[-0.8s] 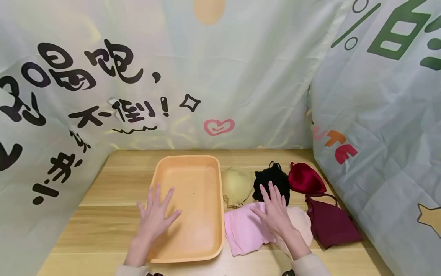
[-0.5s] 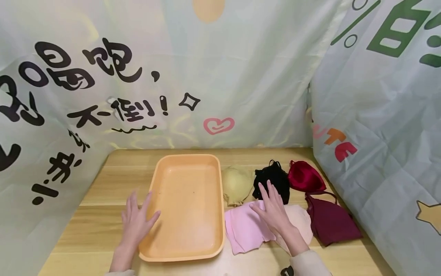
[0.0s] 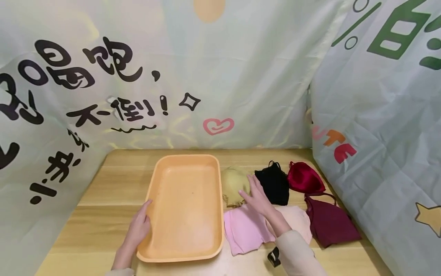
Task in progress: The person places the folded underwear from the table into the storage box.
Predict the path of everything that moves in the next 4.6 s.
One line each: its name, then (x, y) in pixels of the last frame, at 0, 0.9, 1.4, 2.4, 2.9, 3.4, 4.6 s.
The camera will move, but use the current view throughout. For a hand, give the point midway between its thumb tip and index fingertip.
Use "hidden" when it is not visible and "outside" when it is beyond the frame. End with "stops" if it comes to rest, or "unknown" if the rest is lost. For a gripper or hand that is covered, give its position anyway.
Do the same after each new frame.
folded yellow bra: (235, 186) (235, 186) (234, 187) (239, 177) (229, 174) (205, 186) (195, 196)
right hand: (248, 183) (235, 177) (243, 181) (255, 167) (239, 166) (214, 178) (202, 190)

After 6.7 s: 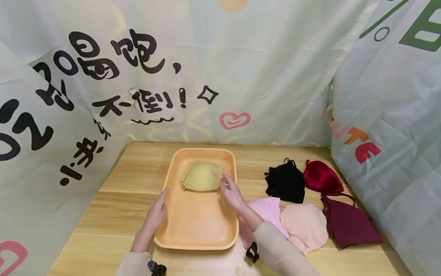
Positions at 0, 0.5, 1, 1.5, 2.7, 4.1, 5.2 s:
folded pink bra: (265, 217) (265, 217) (265, 217) (265, 217) (265, 217) (257, 220) (265, 216)
right hand: (225, 179) (241, 185) (258, 196) (269, 205) (266, 217) (268, 216) (276, 211)

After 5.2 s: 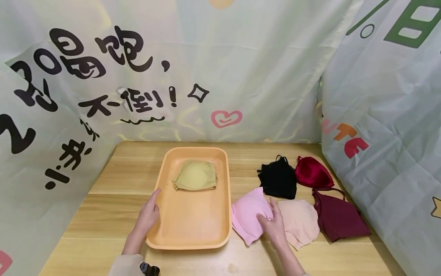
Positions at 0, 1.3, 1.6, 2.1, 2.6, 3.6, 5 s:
folded pink bra: (251, 215) (256, 208) (255, 205) (248, 202) (235, 199) (204, 216) (197, 221)
right hand: (269, 207) (276, 200) (275, 197) (269, 194) (259, 192) (220, 211) (216, 214)

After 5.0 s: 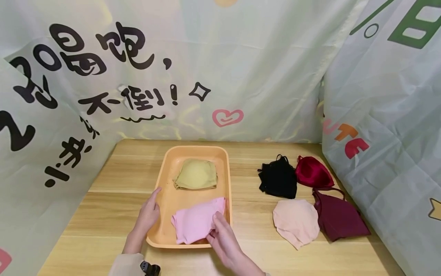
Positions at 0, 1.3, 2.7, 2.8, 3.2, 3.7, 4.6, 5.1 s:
right hand: (217, 213) (238, 207) (268, 204) (270, 204) (275, 204) (285, 204) (290, 208) (303, 210)

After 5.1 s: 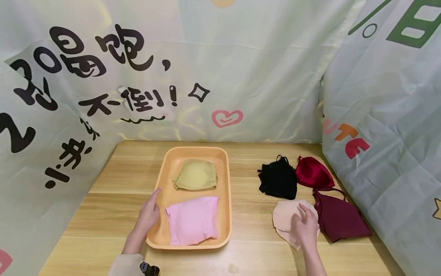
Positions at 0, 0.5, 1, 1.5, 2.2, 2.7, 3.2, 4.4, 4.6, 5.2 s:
folded pale peach bra: (294, 222) (294, 222) (292, 223) (289, 223) (287, 224) (282, 224) (276, 218) (250, 211) (243, 212) (227, 213)
right hand: (303, 211) (304, 213) (304, 216) (306, 217) (305, 218) (301, 214) (295, 208) (268, 201) (262, 202) (245, 202)

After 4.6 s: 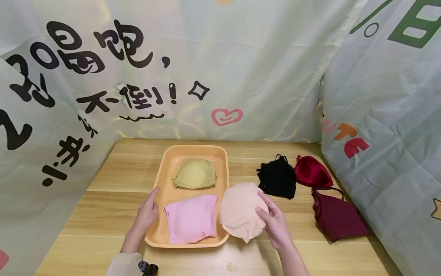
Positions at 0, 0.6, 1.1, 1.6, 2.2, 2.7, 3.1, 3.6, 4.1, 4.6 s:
folded pale peach bra: (243, 212) (227, 212) (216, 216) (208, 219) (200, 221) (198, 221) stops
right hand: (261, 201) (244, 201) (233, 204) (224, 206) (214, 208) (212, 208) (208, 208) (207, 212) (219, 213) (234, 209)

